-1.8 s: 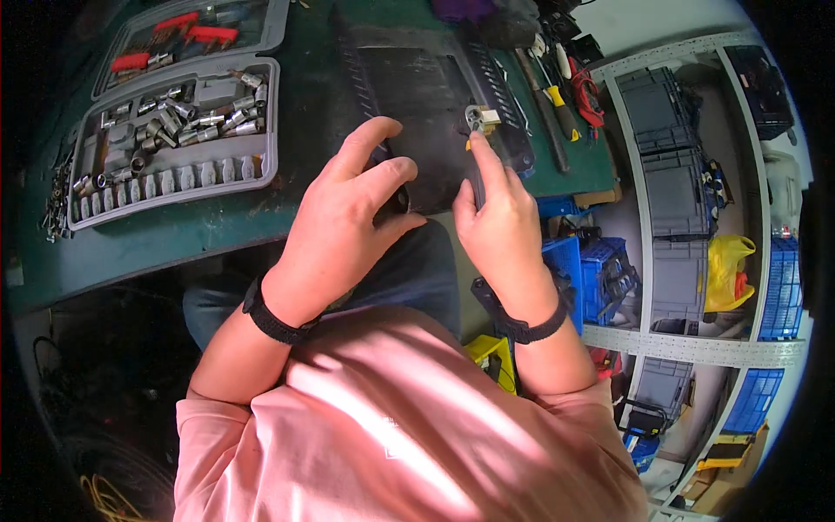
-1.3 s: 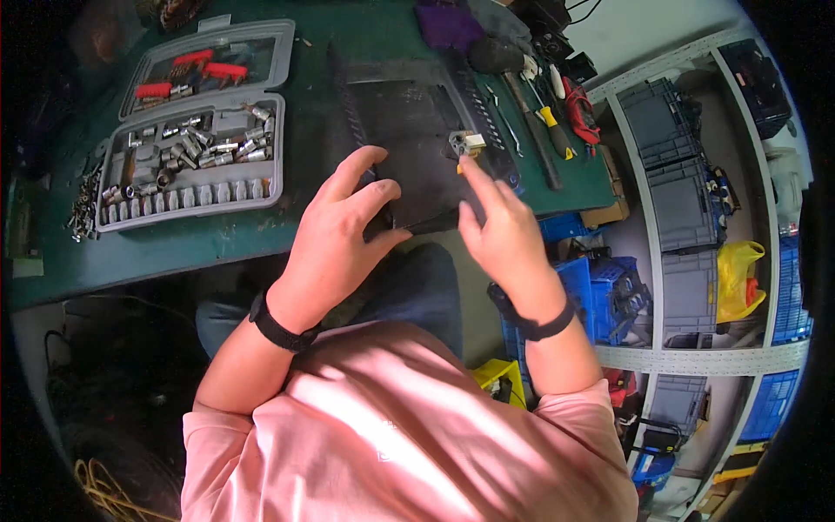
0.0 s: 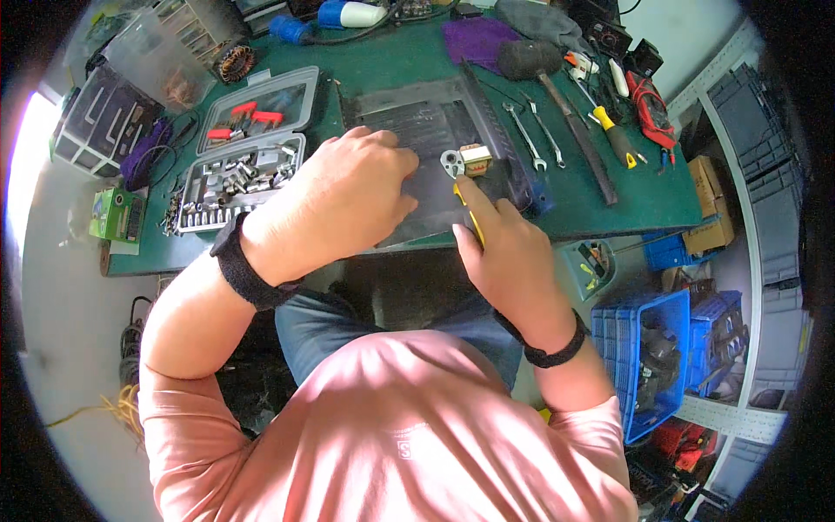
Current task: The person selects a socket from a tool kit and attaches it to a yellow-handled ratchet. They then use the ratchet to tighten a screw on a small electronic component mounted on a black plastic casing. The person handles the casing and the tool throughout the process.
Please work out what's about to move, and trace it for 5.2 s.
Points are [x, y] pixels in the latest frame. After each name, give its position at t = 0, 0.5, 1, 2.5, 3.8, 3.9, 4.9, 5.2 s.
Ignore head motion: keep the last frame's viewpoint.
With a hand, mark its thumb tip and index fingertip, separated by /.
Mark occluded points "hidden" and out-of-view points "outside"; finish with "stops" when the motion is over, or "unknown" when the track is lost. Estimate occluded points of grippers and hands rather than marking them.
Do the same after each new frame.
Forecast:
dark vented casing with small transformer: [433, 144] [433, 144] [433, 144] [433, 144] [449, 110] [453, 108] [459, 90] [457, 78]
yellow and black ratchet: [467, 204] [461, 209] [434, 207] [470, 201] [524, 148] [529, 147] [524, 148] [517, 133]
left hand: [399, 200]/[397, 172] [444, 217]/[410, 206] [442, 233]/[409, 222] [391, 222]/[376, 172] [392, 175]/[410, 138] [401, 175]/[417, 136] [492, 146]/[483, 118] [488, 142]/[488, 112]
right hand: [462, 232]/[468, 179] [455, 240]/[487, 182] [418, 268]/[456, 199] [473, 242]/[478, 172] [532, 171]/[529, 133] [537, 171]/[533, 136] [540, 183]/[523, 121] [513, 165]/[522, 115]

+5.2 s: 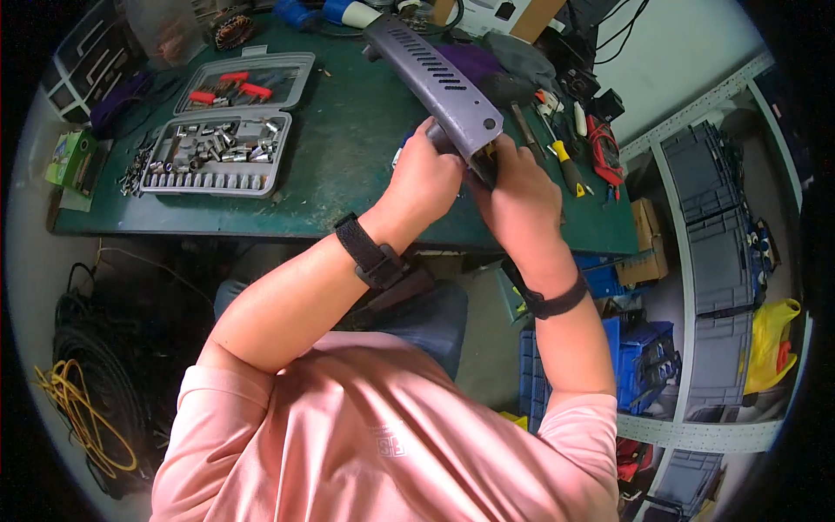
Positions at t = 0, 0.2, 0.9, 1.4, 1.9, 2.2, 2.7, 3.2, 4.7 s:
dark vented casing with small transformer: [444, 94] [446, 93] [415, 99] [396, 76] [380, 73] [369, 74] [414, 42] [428, 44] [418, 47]
yellow and black ratchet: [491, 151] [487, 144] [471, 111] hidden hidden hidden hidden hidden hidden
small metal screw: hidden hidden hidden [418, 131] [421, 119] [423, 111] [425, 99] [460, 86] [455, 87]
left hand: [464, 155]/[468, 129] [460, 152]/[464, 133] [422, 176]/[428, 152] [389, 170]/[392, 169] [406, 182]/[409, 181] [405, 181]/[408, 172] [428, 106]/[427, 104] [457, 90]/[457, 92] [451, 93]/[454, 95]
right hand: [481, 178]/[499, 137] [485, 176]/[498, 138] [485, 140]/[486, 129] [459, 79]/[461, 81] [425, 65]/[421, 64] [416, 68]/[415, 67] [465, 44]/[471, 25] [494, 71]/[499, 57] [496, 88]/[497, 59]

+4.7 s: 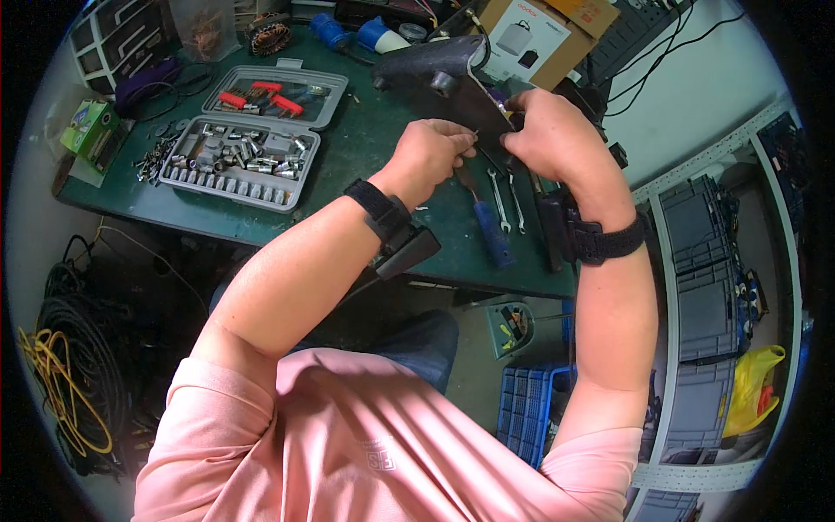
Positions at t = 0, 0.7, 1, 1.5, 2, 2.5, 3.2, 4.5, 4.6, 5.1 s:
dark vented casing with small transformer: [450, 91] [444, 96] [442, 99] [437, 101] [432, 110] [423, 120] [421, 158] [417, 166] stops
yellow and black ratchet: hidden [500, 115] [497, 119] [496, 122] [492, 130] [483, 134] [479, 160] [484, 164] [485, 165] [471, 162]
left hand: [472, 138]/[474, 140] [466, 140]/[472, 141] [467, 145]/[469, 144] [467, 145]/[470, 144] [462, 152]/[465, 154] [458, 156]/[461, 159] [454, 175]/[457, 169] [435, 173]/[446, 167] [435, 173]/[446, 167] [441, 176]/[445, 167]
right hand: [516, 141]/[519, 112] [516, 137]/[516, 128] [515, 138]/[513, 129] [514, 139]/[511, 132] [503, 150]/[500, 129] [495, 160]/[491, 133] [494, 186]/[478, 143] [507, 180]/[485, 149] [504, 177]/[485, 151] [490, 180]/[483, 159]

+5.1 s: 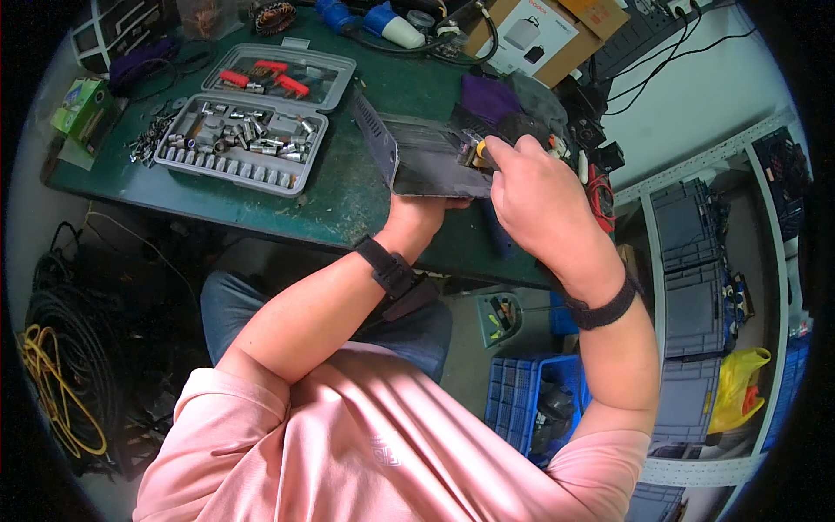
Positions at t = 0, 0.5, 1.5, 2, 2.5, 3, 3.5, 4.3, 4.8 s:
dark vented casing with small transformer: [431, 154] [425, 150] [440, 139] [440, 139] [443, 143] [441, 150] [434, 158] [430, 154] [426, 152]
yellow and black ratchet: [487, 154] [481, 152] [470, 147] [481, 146] [505, 147] [504, 152] [498, 155] [488, 164] [473, 167]
left hand: [451, 166]/[455, 157] [460, 172]/[458, 157] [474, 166]/[478, 166] [468, 162]/[474, 161] [472, 174]/[472, 162] [463, 173]/[465, 159] [452, 176]/[452, 161] stops
right hand: [505, 173]/[499, 152] [479, 170]/[487, 163] [485, 167]/[492, 158] [504, 169]/[496, 142] [531, 161]/[500, 130] [530, 167]/[501, 137] [522, 173]/[505, 141] [500, 189]/[497, 150] [468, 181]/[483, 166]

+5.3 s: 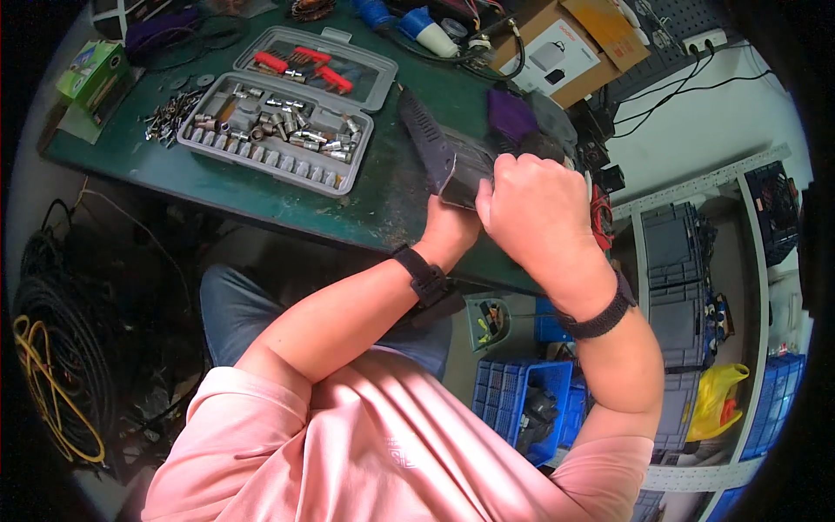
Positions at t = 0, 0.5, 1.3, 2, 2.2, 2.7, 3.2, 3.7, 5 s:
dark vented casing with small transformer: [457, 157] [463, 173] [445, 167] [444, 159] [442, 157] [459, 160] [480, 123] [485, 136] [464, 175]
yellow and black ratchet: [527, 167] [535, 144] [552, 240] [547, 233] hidden hidden hidden hidden [548, 237]
small metal screw: hidden hidden hidden hidden hidden hidden [487, 171] hidden [240, 92]
left hand: [487, 190]/[485, 179] [482, 197]/[478, 180] [455, 185]/[462, 171] [459, 179]/[463, 167] [460, 178]/[462, 167] [464, 178]/[467, 169] [481, 176]/[480, 181] [396, 213]/[392, 213] [223, 96]/[228, 89]
right hand: [501, 183]/[510, 183] [538, 163]/[549, 168] [558, 245]/[554, 237] [550, 236]/[565, 226] [556, 209]/[549, 197] [540, 175]/[542, 158] [556, 135]/[540, 135] [559, 148]/[544, 139] [531, 202]/[530, 180]

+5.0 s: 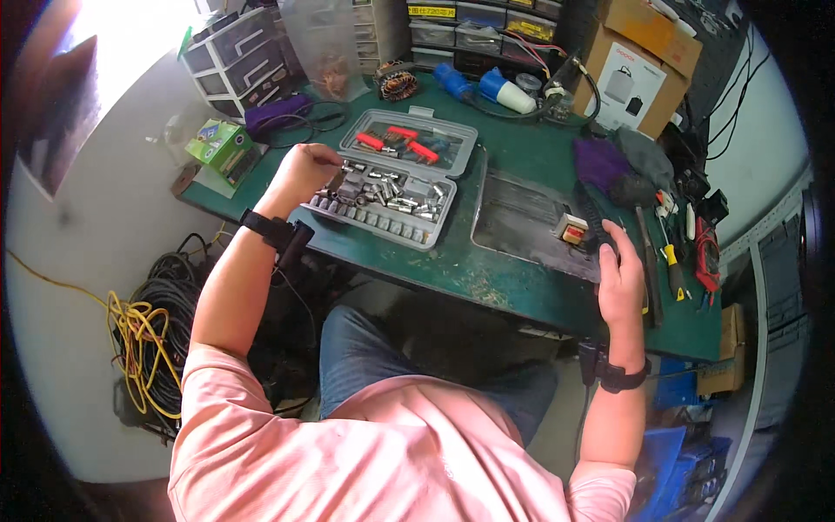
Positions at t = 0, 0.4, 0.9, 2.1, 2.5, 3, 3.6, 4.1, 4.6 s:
dark vented casing with small transformer: [538, 224] [536, 231] [530, 242] [523, 238] stops
small metal screw: [347, 167] [344, 168] [426, 206] [523, 367] [535, 371] [548, 375] hidden hidden hidden
left hand: [333, 171]/[337, 165] [336, 169]/[340, 164] [408, 218]/[413, 201] [520, 378]/[538, 358] [550, 382]/[566, 363] [485, 324]/[491, 303] [334, 142]/[337, 131] [377, 144]/[393, 124] [351, 126]/[366, 112]
right hand: [607, 244]/[607, 222] [599, 257]/[602, 231] [581, 287]/[592, 252] [516, 378]/[519, 365] [545, 370]/[547, 365] [558, 367]/[554, 367] [568, 370]/[569, 371] [576, 383]/[573, 387] [576, 389]/[573, 392]

